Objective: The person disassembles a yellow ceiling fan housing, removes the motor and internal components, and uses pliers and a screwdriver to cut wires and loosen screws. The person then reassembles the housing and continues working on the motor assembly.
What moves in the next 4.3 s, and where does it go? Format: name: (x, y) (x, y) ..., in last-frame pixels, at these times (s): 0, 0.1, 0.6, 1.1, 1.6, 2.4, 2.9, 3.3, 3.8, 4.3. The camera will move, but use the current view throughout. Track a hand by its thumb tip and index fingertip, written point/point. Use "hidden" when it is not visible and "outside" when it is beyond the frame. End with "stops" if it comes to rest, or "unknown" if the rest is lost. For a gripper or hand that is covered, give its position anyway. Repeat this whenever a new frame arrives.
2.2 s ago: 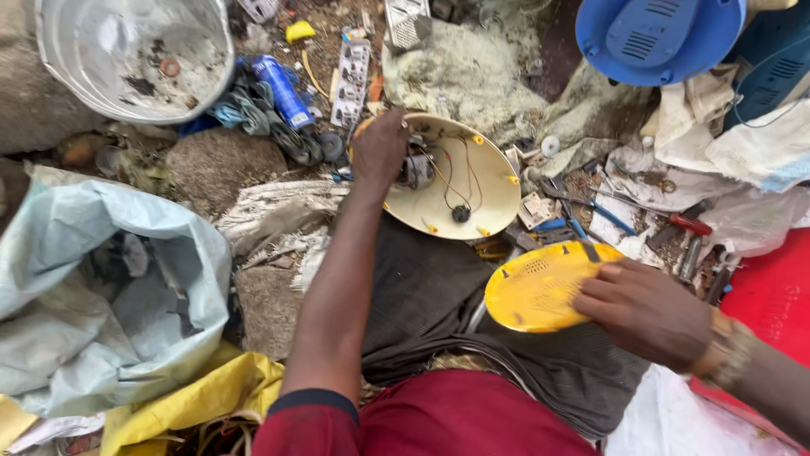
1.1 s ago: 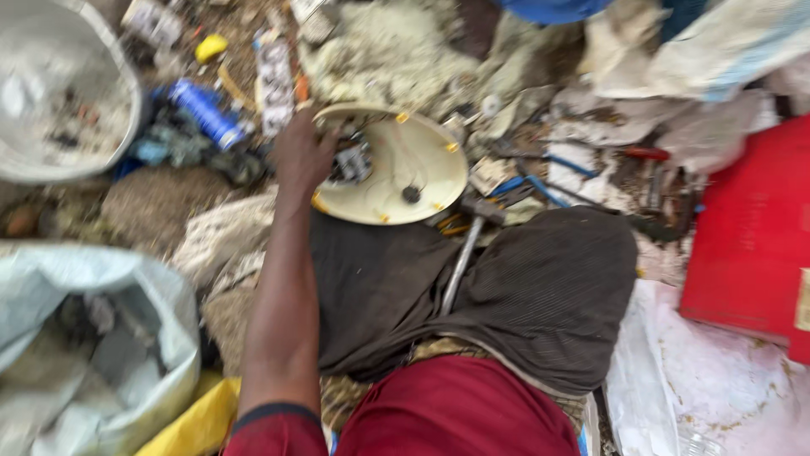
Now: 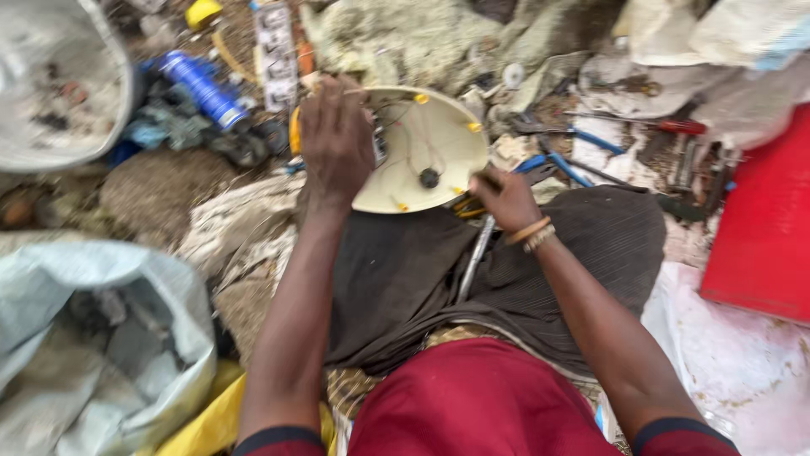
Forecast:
yellow-handled pliers: (468, 205) (468, 205) (468, 205) (468, 205) (653, 173) (496, 241) (499, 197) (496, 190) (475, 207) (460, 239)
left hand: (369, 113)/(361, 90) (424, 148)/(431, 129) (423, 177)/(412, 176) (440, 188)/(429, 173) (434, 174)/(431, 175) (427, 175)/(432, 173) (434, 192)/(427, 188) (434, 193)/(426, 191) (427, 191)/(423, 185) (423, 196)/(425, 184)
right hand: (471, 180)/(472, 173) (502, 184)/(504, 176) (539, 182)/(545, 160) (546, 199)/(547, 176) (695, 151)/(710, 142) (492, 236)/(482, 225) (510, 204)/(486, 171) (503, 193)/(482, 171) (458, 213)/(467, 210) (457, 218)/(439, 222)

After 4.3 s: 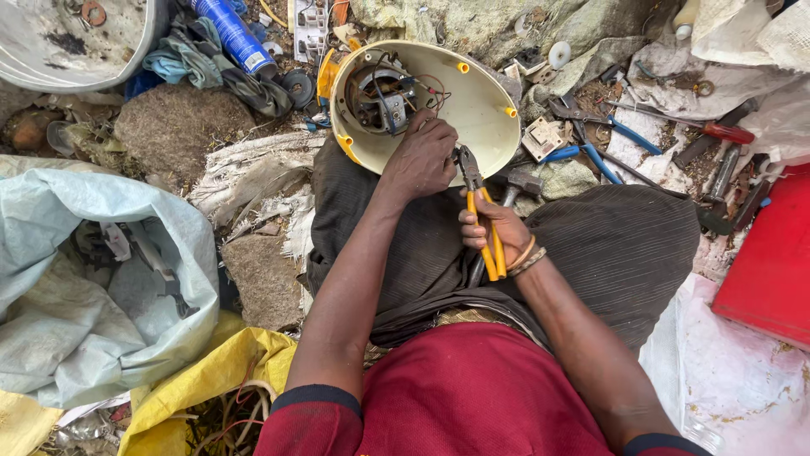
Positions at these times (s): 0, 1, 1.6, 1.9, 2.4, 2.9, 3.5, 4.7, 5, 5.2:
yellow-handled pliers: (480, 212) (530, 179) (684, 105) (653, 89) stops
blue-handled snips: (597, 134) (597, 134) (597, 134) (597, 134) (605, 119) (524, 216) (445, 236) (537, 187) (531, 171) (524, 168)
left hand: (446, 162)/(449, 149) (438, 139)/(443, 135) (449, 148)/(447, 145) (462, 160)/(464, 140) (445, 175)/(438, 168) (400, 213)/(404, 214) (392, 213)/(394, 214) (446, 170)/(447, 136) (437, 146)/(446, 141) (443, 143)/(450, 139)
right hand: (480, 189)/(460, 191) (536, 192)/(504, 155) (630, 134)/(655, 90) (579, 154)/(604, 105) (591, 147)/(628, 110) (521, 234)/(509, 202) (451, 261)/(440, 221) (537, 217)/(552, 169) (542, 206)/(535, 154) (542, 203)/(529, 150)

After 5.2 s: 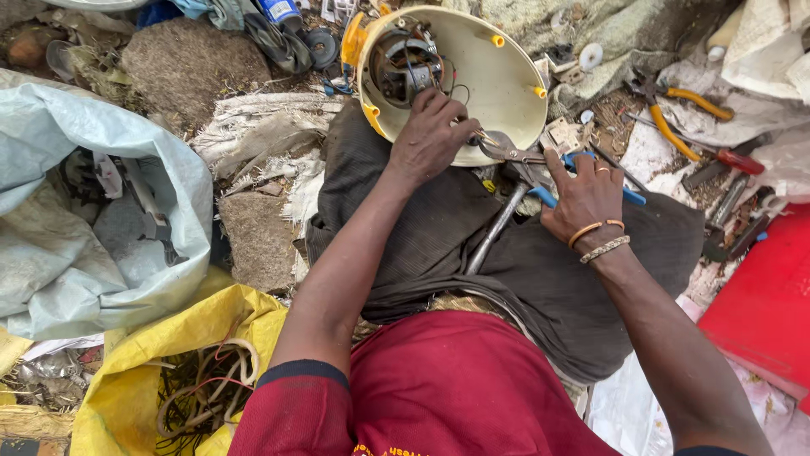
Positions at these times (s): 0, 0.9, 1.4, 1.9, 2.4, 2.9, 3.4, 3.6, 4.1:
blue-handled snips: (542, 167) (544, 162) (533, 158) (532, 150) (543, 152) (516, 146) (650, 133) (631, 143) (584, 148)
left hand: (464, 130)/(472, 127) (463, 132)/(460, 127) (454, 129)/(469, 114) (455, 123)/(465, 103) (457, 122)/(460, 115) (454, 120)/(465, 110) (466, 161)/(476, 151) (461, 171)/(469, 161) (446, 227)/(445, 218)
right hand: (551, 206)/(548, 151) (553, 203)/(556, 150) (547, 196)/(541, 141) (546, 185)/(539, 134) (550, 187)/(552, 142) (537, 178)/(534, 144) (627, 161)/(666, 126) (605, 164)/(640, 120) (642, 136)/(638, 120)

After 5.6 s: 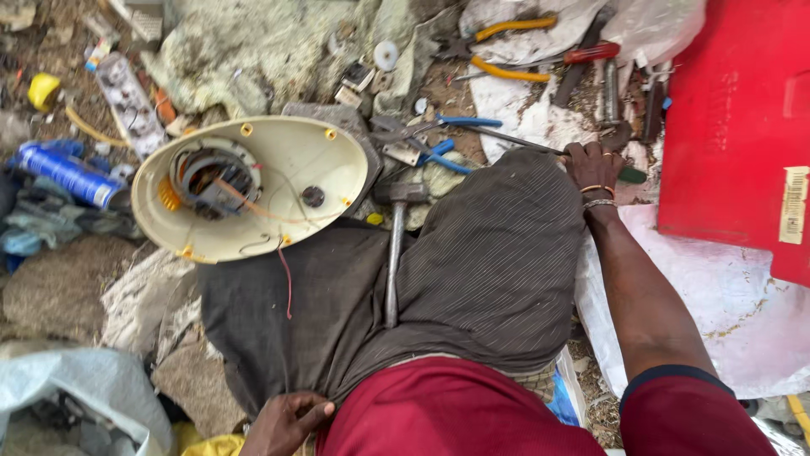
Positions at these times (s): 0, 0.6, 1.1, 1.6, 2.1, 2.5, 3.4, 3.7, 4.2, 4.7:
cream and yellow housing with motor: (249, 189) (249, 189) (249, 189) (258, 177) (264, 160) (254, 149) (246, 148) (244, 153) (249, 149) (261, 146)
yellow-handled screwdriver: hidden hidden (575, 162) (357, 259) (341, 267) (355, 262) (283, 220) (280, 220) (276, 217) (267, 209)
long screwdriver with dark green handle: (563, 155) (557, 125) stops
left hand: (329, 407)/(324, 412) (331, 401)/(326, 410) (281, 333)/(275, 323) (176, 158)/(160, 134) (191, 160)/(172, 155) (187, 124)/(180, 115) (172, 134)/(151, 111) (169, 136)/(159, 121) (176, 133)/(158, 114) (189, 127)/(178, 112)
right hand: (559, 151)/(567, 142) (541, 186)/(550, 173) (574, 129)/(568, 132) (374, 289)/(367, 253) (357, 286)/(351, 265) (365, 277)/(367, 255) (297, 227)/(299, 211) (292, 228)/(294, 211) (293, 222)/(291, 204) (309, 220)/(292, 207)

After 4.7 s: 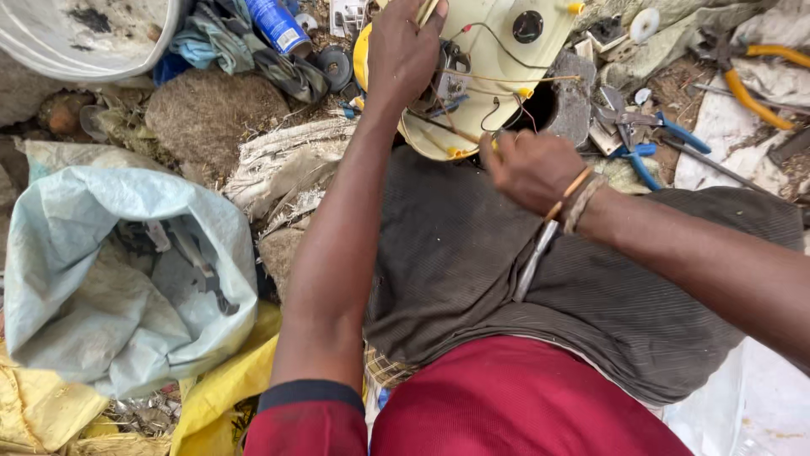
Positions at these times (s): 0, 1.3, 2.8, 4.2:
cream and yellow housing with motor: (481, 66) (468, 47) (469, 41) (418, 0)
yellow-handled screwdriver: (468, 137) (479, 123) (487, 121) (606, 163)
left hand: (442, 11)/outside outside outside outside
right hand: (507, 167)/(496, 146) (506, 138)/(517, 132) (516, 139)/(526, 116) (663, 199)/(658, 187)

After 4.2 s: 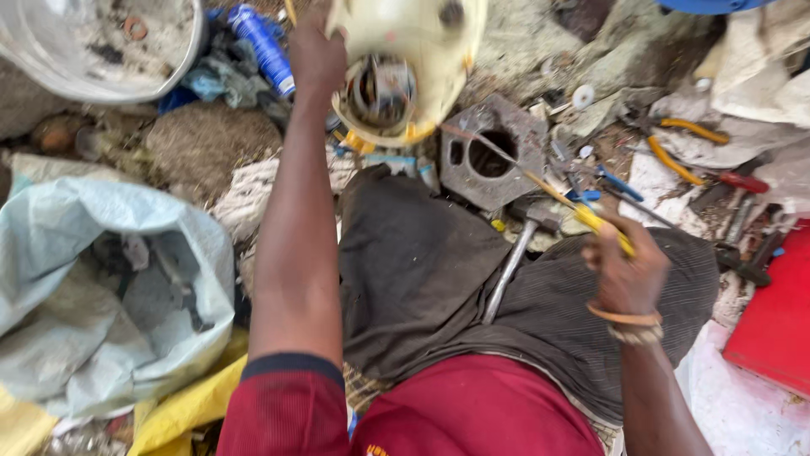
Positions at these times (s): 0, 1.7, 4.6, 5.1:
cream and yellow housing with motor: (402, 61) (413, 98) hidden hidden
yellow-handled screwdriver: (557, 196) (484, 220) (442, 193) (437, 193)
left hand: (343, 22)/outside outside unknown
right hand: (604, 225)/(599, 217) (501, 246)/(510, 234) (452, 210)/(463, 193) (456, 224)/(454, 197)

